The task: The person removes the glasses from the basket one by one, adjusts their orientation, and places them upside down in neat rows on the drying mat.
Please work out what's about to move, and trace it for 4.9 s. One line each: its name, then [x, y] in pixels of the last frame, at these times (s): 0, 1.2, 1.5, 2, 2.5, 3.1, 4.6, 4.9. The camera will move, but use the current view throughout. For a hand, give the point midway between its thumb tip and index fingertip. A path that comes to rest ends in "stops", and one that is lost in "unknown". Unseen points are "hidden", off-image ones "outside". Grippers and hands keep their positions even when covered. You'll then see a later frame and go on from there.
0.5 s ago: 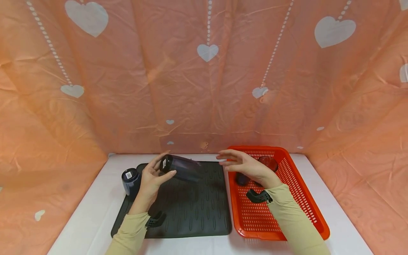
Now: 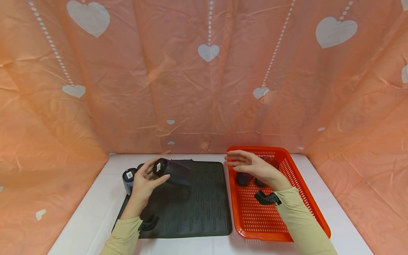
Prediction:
dark translucent drinking glass: [173, 172] [160, 181] stops
left hand: [161, 167] [153, 174] [152, 174] [151, 173] [152, 175] stops
right hand: [228, 161] [261, 151] [267, 150] [274, 150] [275, 152] [274, 153] [269, 159] [268, 161]

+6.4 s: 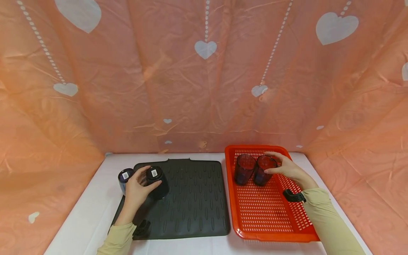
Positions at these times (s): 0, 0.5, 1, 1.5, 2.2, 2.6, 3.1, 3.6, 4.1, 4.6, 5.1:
dark translucent drinking glass: [264, 170] [264, 170] [264, 170] [264, 170] [265, 170] [265, 170] [271, 168] [268, 158] [266, 151] [258, 148] [246, 150]
right hand: [262, 162] [261, 164] [260, 164] [260, 165] [262, 166] [262, 165] [269, 161] [266, 149] [264, 142] [256, 140] [243, 143]

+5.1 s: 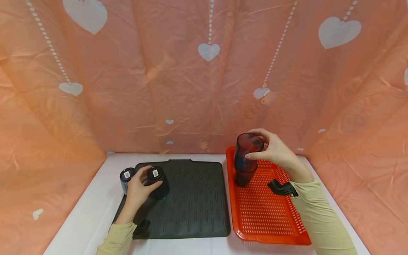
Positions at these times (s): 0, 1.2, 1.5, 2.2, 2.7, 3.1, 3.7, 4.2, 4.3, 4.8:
dark translucent drinking glass: [247, 152] [233, 159] [230, 159] [224, 160] [221, 161] [219, 161] [217, 161] stops
right hand: [244, 145] [230, 150] [226, 152] [220, 153] [217, 155] [216, 155] [215, 155] stops

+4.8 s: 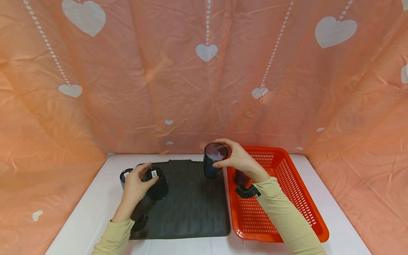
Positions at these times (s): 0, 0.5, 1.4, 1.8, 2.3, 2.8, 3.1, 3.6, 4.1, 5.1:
dark translucent drinking glass: [214, 160] [214, 159] [206, 159] [203, 162] [202, 163] [202, 164] [201, 163] [199, 163] [196, 164] [193, 165]
left hand: [152, 171] [157, 167] [179, 168] [189, 170] [195, 169] [196, 170] [195, 168] [191, 167] [188, 168] [182, 166]
right hand: [211, 154] [211, 153] [205, 154] [202, 156] [201, 157] [202, 157] [203, 156] [206, 157] [208, 159] [211, 158]

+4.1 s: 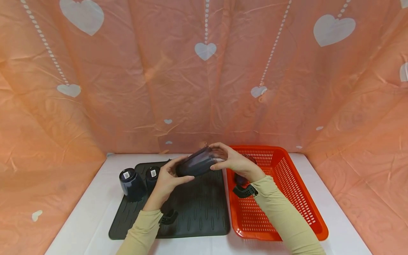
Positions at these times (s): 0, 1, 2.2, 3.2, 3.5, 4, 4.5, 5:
dark translucent drinking glass: [196, 163] [192, 164] [180, 169] [178, 172] [181, 175] [183, 179] stops
left hand: [188, 167] [181, 165] [167, 167] [169, 167] [175, 168] [180, 172] stops
right hand: [207, 158] [210, 157] [248, 147] [250, 153] [249, 153] stops

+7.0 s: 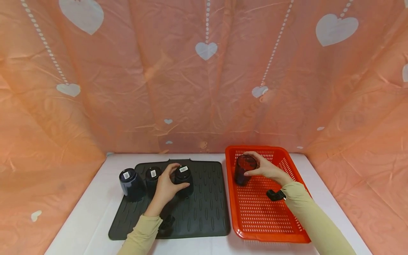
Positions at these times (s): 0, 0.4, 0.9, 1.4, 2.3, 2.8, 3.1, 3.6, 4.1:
dark translucent drinking glass: [244, 170] [244, 170] [244, 170] [244, 170] [249, 164] [252, 159] [252, 157] [246, 156] [240, 157]
right hand: [242, 164] [242, 164] [242, 165] [241, 165] [247, 158] [249, 153] [249, 149] [244, 149] [238, 150]

